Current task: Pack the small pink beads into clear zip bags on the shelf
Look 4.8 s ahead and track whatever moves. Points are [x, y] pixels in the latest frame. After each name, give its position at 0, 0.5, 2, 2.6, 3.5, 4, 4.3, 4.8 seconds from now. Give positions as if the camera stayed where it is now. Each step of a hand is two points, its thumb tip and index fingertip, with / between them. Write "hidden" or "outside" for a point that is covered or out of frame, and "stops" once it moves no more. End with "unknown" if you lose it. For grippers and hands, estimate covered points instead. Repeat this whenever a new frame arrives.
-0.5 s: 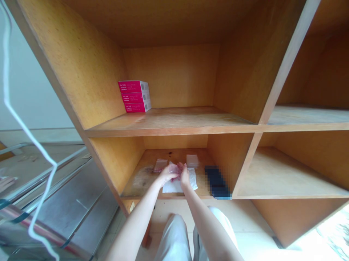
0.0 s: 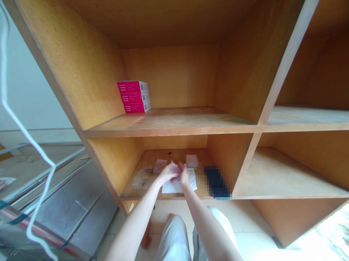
small clear zip bag: [174, 168] [174, 167] [173, 167] [166, 165] [164, 162] [165, 163] [169, 170] [170, 171]
left hand: [181, 175]/[182, 171] [181, 174]/[181, 168] [178, 170]/[178, 166] [171, 167]/[170, 161] [165, 167]/[162, 157] [165, 170]/[164, 161] [164, 168]/[163, 162] [167, 165]/[169, 164]
right hand: [185, 165]/[178, 163] [185, 165]/[178, 162] [186, 165]/[179, 163] [184, 166]/[179, 163] [172, 166]/[173, 167] [176, 163]/[176, 164] stops

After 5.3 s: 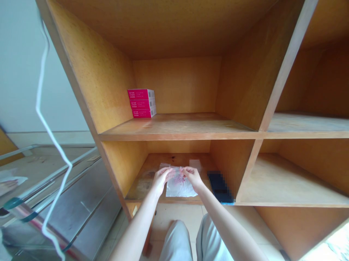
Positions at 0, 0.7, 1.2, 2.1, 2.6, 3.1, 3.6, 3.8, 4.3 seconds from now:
small clear zip bag: [176, 176] [177, 180] [176, 179] [177, 179] [176, 179] [175, 179] [175, 174] [173, 171] [189, 160]
left hand: [172, 170]/[172, 169] [177, 174]/[176, 175] [176, 174]/[176, 173] [176, 173]/[175, 175] [175, 175]/[173, 176] [172, 177]/[172, 177] [172, 179]/[174, 178] [171, 175]/[172, 174] [165, 178]/[164, 175]
right hand: [181, 169]/[181, 174] [178, 175]/[177, 177] [178, 174]/[177, 175] [178, 173]/[177, 175] [180, 174]/[177, 177] [180, 174]/[177, 179] [182, 167]/[179, 166] [179, 174]/[179, 166] [191, 162]/[191, 159]

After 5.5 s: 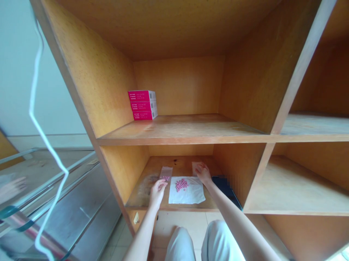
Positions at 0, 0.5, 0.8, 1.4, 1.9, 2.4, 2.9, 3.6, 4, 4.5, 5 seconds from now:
small clear zip bag: [166, 174] [166, 174] [166, 174] [166, 174] [166, 174] [167, 170] [168, 165] [174, 178] [172, 180] [169, 179] [169, 179]
left hand: [165, 184]/[165, 181] [165, 184]/[165, 181] [165, 184]/[165, 181] [163, 184]/[162, 178] [169, 178]/[169, 173] [167, 171]/[166, 171] [161, 166]/[161, 165] [165, 177]/[166, 175] [170, 179]/[168, 175] [174, 180]/[174, 180] [173, 179]/[174, 182]
right hand: [197, 169]/[196, 166] [197, 170]/[195, 166] [199, 170]/[197, 165] [193, 178]/[190, 171] [193, 181]/[188, 176] unknown

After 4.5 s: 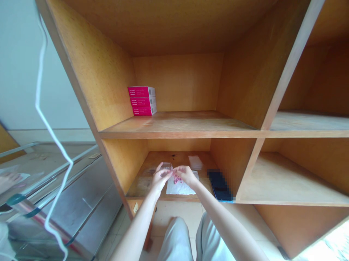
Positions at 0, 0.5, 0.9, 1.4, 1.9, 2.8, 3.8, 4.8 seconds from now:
left hand: [171, 172]/[171, 172] [171, 172]/[171, 175] [170, 172]/[171, 175] [169, 173]/[171, 176] [169, 173]/[170, 175] [164, 174]/[165, 168] [170, 176]/[170, 170] [170, 174]/[169, 166]
right hand: [174, 171]/[172, 174] [172, 173]/[172, 175] [175, 174]/[172, 176] [175, 174]/[174, 175] [179, 171]/[177, 170] [176, 170]/[175, 172] [171, 165]/[171, 167] [181, 165]/[179, 167]

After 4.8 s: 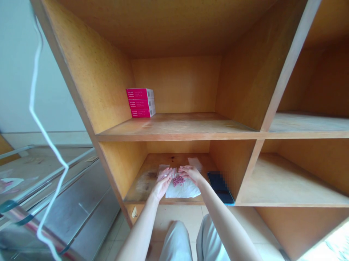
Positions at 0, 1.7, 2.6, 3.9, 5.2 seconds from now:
small clear zip bag: [170, 173] [177, 175] [179, 175] [179, 174] [174, 170]
left hand: [170, 177]/[168, 169] [182, 179]/[181, 172] [185, 179]/[185, 173] [183, 176]/[184, 172] [177, 170]/[177, 166]

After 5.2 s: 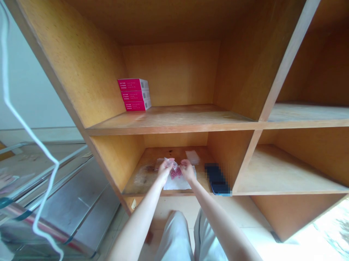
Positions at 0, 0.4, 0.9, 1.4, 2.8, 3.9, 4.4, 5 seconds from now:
left hand: [174, 163]/[174, 160] [173, 164]/[173, 160] [176, 166]/[174, 163] [174, 168]/[173, 163] [171, 166]/[169, 163] [170, 167]/[168, 163] [171, 164]/[168, 158] [166, 169]/[165, 165]
right hand: [181, 165]/[180, 162] [177, 167]/[176, 166] [176, 169]/[175, 173] [176, 170]/[173, 170] [179, 172]/[178, 174] [180, 169]/[177, 171] [174, 166]/[174, 167] [176, 166]/[177, 166]

